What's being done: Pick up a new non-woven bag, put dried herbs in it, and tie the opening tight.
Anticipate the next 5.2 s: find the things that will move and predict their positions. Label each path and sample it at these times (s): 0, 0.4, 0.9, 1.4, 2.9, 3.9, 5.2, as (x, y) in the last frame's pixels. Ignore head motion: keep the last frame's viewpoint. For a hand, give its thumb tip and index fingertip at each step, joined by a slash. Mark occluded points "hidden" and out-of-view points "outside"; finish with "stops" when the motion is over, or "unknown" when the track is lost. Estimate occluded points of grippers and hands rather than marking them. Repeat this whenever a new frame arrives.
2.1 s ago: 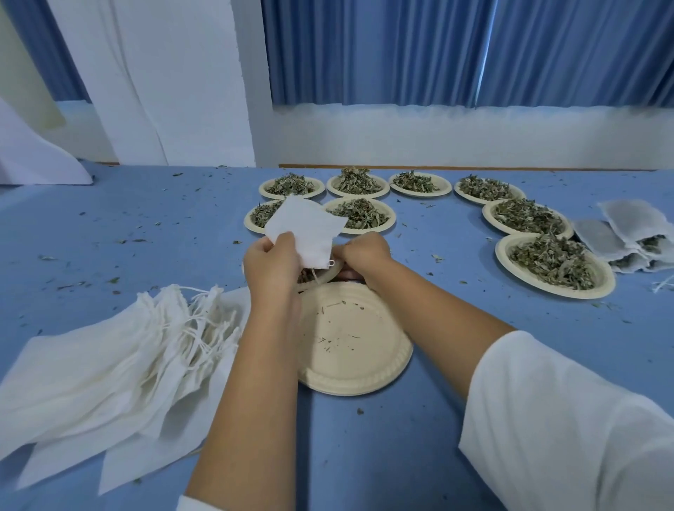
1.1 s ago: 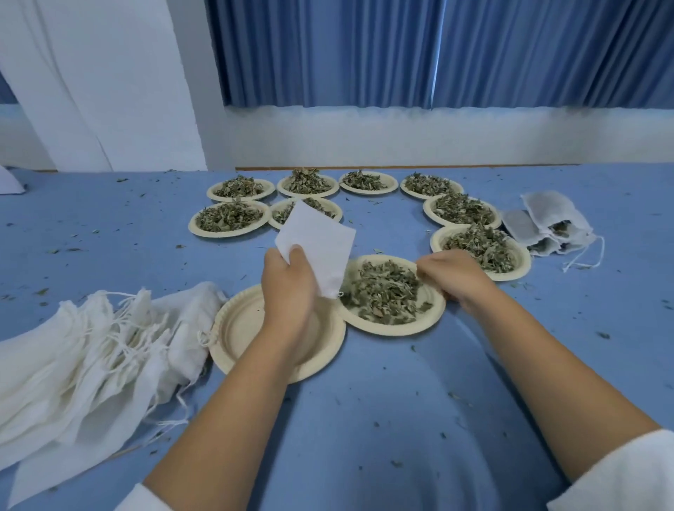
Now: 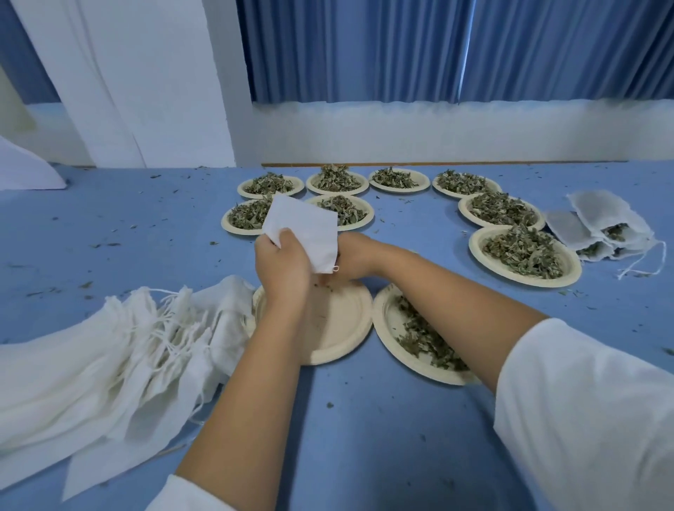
white non-woven drawstring bag: (303, 230) (293, 230) (322, 235) (395, 251) (368, 241) (326, 236) (383, 269)
empty paper plate: (312, 316) (293, 267) (270, 264) stops
left hand: (280, 233)/(283, 236) (272, 238)/(276, 239) (305, 241)/(310, 241) (376, 244)/(361, 278) (356, 246)/(358, 246) (323, 244)/(321, 239) (383, 253)/(390, 253)
right hand: (319, 281)/(324, 272) (333, 250)/(341, 251) (360, 243)/(358, 256) (428, 285)/(416, 293) (397, 282)/(392, 269) (427, 273)/(418, 260) (383, 252)/(381, 264)

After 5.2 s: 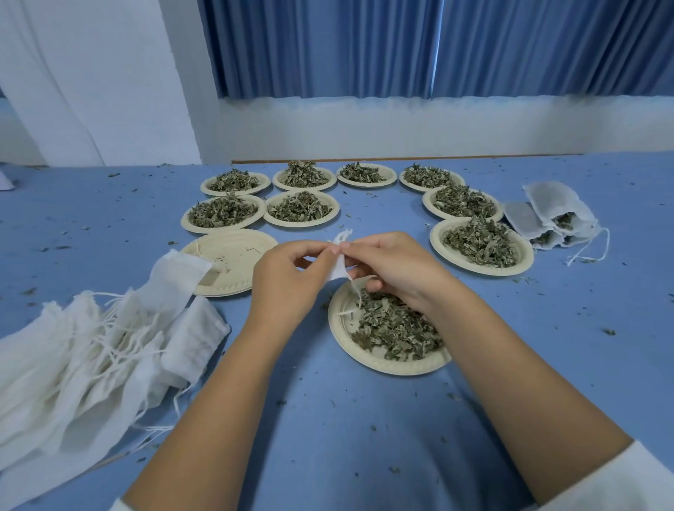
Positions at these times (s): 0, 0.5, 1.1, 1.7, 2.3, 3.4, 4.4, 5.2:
white non-woven drawstring bag: (337, 263) (326, 269) (330, 277) (328, 282) (306, 255) (345, 272) (353, 268) (356, 281)
clump of dried herbs: hidden hidden hidden hidden hidden hidden (400, 287) (366, 240)
left hand: (336, 247)/(343, 247) (329, 241)/(331, 241) (330, 250)/(328, 254) (323, 264)/(323, 270) (292, 231)/(297, 228) (334, 260)/(336, 255) (342, 254)/(349, 256) (346, 253)/(354, 254)
right hand: (338, 246)/(335, 259) (357, 251)/(356, 266) (341, 268)/(351, 266) (336, 264)/(336, 262) (322, 276)/(318, 274) (375, 308)/(368, 296) (382, 303)/(376, 288) (364, 234)/(373, 218)

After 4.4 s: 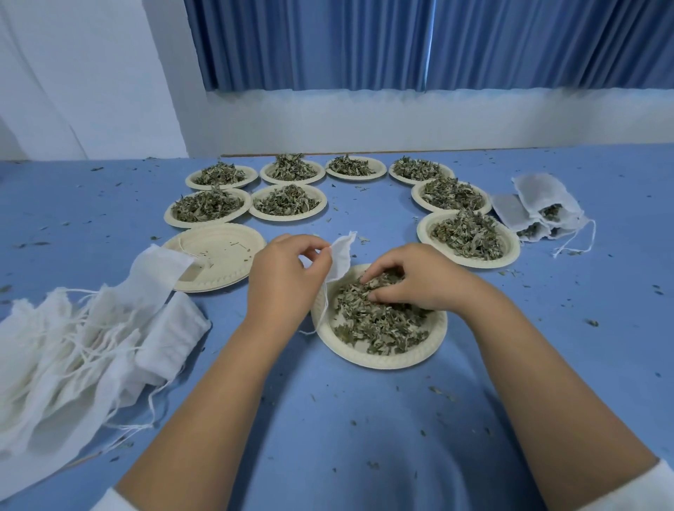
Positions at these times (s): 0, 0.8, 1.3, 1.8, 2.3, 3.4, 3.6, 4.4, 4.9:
white non-woven drawstring bag: (336, 261) (338, 275) (331, 271) (334, 273) (337, 276) (341, 268) (339, 270) (341, 280) (321, 271)
clump of dried herbs: (383, 280) (347, 233) (351, 260) (350, 258) (351, 263) (346, 256) (345, 258) hidden hidden
left hand: (324, 247)/(331, 249) (328, 246)/(336, 248) (325, 244)/(334, 245) (333, 251)/(341, 251) (335, 252)/(342, 251) (326, 251)/(335, 249) (332, 250)/(338, 251) (338, 250)/(344, 252) (306, 237)/(314, 239)
right hand: (366, 296)/(360, 282) (344, 227)/(353, 210) (338, 261)/(344, 252) (351, 265)/(347, 237) (356, 267)/(341, 252) (335, 271)/(354, 254) (349, 265)/(352, 253) (352, 273)/(336, 291) (353, 293)/(353, 272)

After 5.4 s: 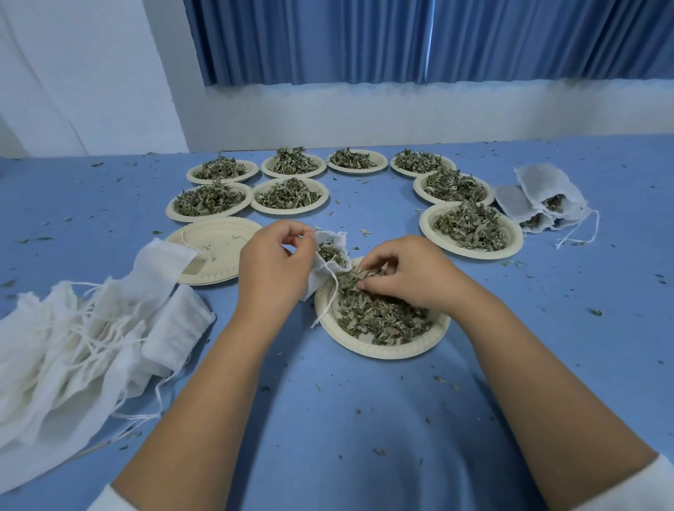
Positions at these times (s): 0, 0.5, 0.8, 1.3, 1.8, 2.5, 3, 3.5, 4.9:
white non-woven drawstring bag: (325, 262) (328, 265) (327, 270) (341, 271) (338, 271) (334, 258) (340, 266) (361, 263) (317, 246)
clump of dried herbs: (365, 276) (369, 228) (337, 244) (347, 263) hidden hidden hidden hidden hidden
left hand: (308, 231)/(316, 235) (313, 233)/(320, 242) (316, 236)/(326, 237) (338, 243)/(346, 249) (335, 238)/(342, 242) (319, 228)/(327, 232) (337, 239)/(345, 242) (358, 248)/(367, 254) (294, 213)/(306, 218)
right hand: (356, 285)/(359, 274) (370, 230)/(376, 223) (340, 254)/(343, 248) (348, 266)/(341, 258) (342, 257)/(331, 257) (357, 249)/(357, 249) (342, 260)/(345, 256) (354, 267)/(350, 257) (342, 306)/(338, 283)

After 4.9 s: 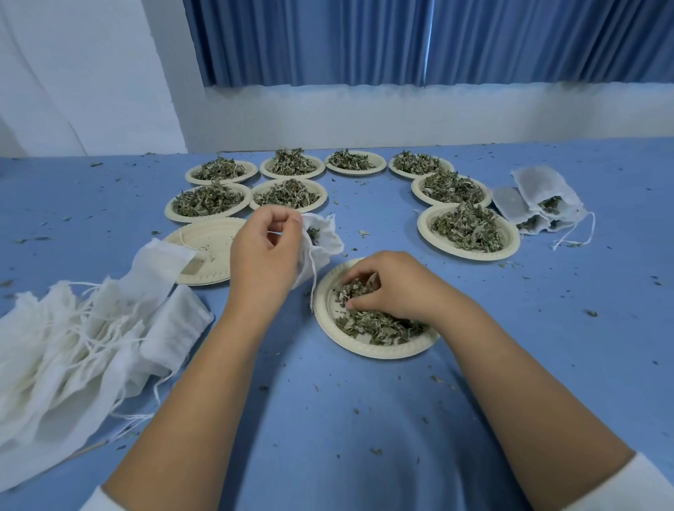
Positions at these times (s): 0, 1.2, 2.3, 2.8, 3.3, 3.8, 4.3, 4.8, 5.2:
white non-woven drawstring bag: (316, 247) (342, 268) (344, 267) (347, 269) (333, 257) (333, 257) (333, 259) stops
clump of dried herbs: (360, 289) (363, 227) (355, 254) hidden hidden hidden hidden hidden hidden
left hand: (293, 214)/(304, 219) (333, 230)/(337, 238) (342, 244)/(349, 249) (343, 239)/(348, 245) (322, 231)/(329, 235) (318, 230)/(326, 234) (315, 235)/(325, 239) stops
right hand: (341, 306)/(337, 283) (359, 222)/(362, 210) (347, 268)/(344, 248) (348, 258)/(348, 254) (350, 252)/(331, 248) (360, 249)/(337, 260) (367, 262)/(354, 270) (355, 321)/(349, 308) (363, 328)/(350, 309)

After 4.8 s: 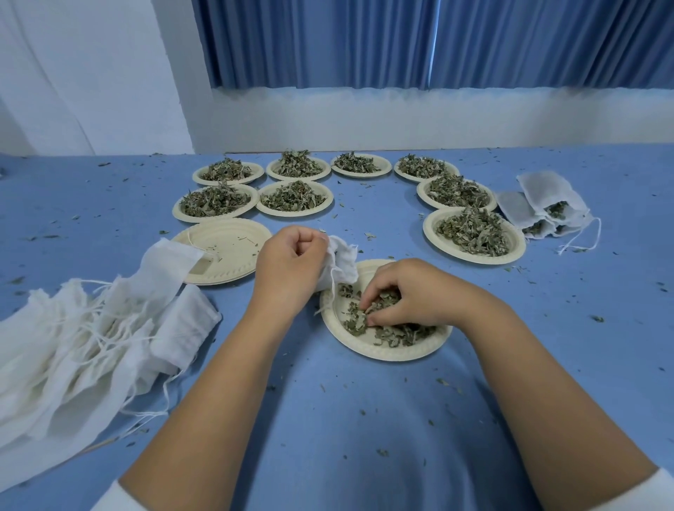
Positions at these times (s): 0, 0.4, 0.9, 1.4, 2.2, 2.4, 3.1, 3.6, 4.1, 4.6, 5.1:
white non-woven drawstring bag: (337, 263) (338, 264) (336, 262) (339, 261) (333, 267) (333, 266) (351, 266) (349, 263) (340, 260) (344, 257) (337, 255)
clump of dried herbs: hidden (385, 308) (382, 274) (376, 237) (349, 252) (354, 257) hidden hidden hidden hidden hidden
left hand: (318, 237)/(328, 240) (318, 238)/(329, 240) (317, 235)/(327, 240) (323, 232)/(331, 238) (323, 233)/(331, 238) (326, 234)/(335, 239) (348, 242)/(355, 246) (343, 244)/(351, 246) (324, 232)/(333, 237) (326, 233)/(334, 235) (313, 223)/(321, 229)
right hand: (361, 323)/(355, 310) (370, 330)/(356, 311) (364, 282)/(363, 270) (369, 235)/(371, 218) (346, 251)/(348, 237) (343, 263)/(339, 250) (353, 261)/(352, 255) (348, 265)/(346, 273) (376, 252)/(361, 251) (362, 255)/(368, 268) (369, 250)/(369, 273)

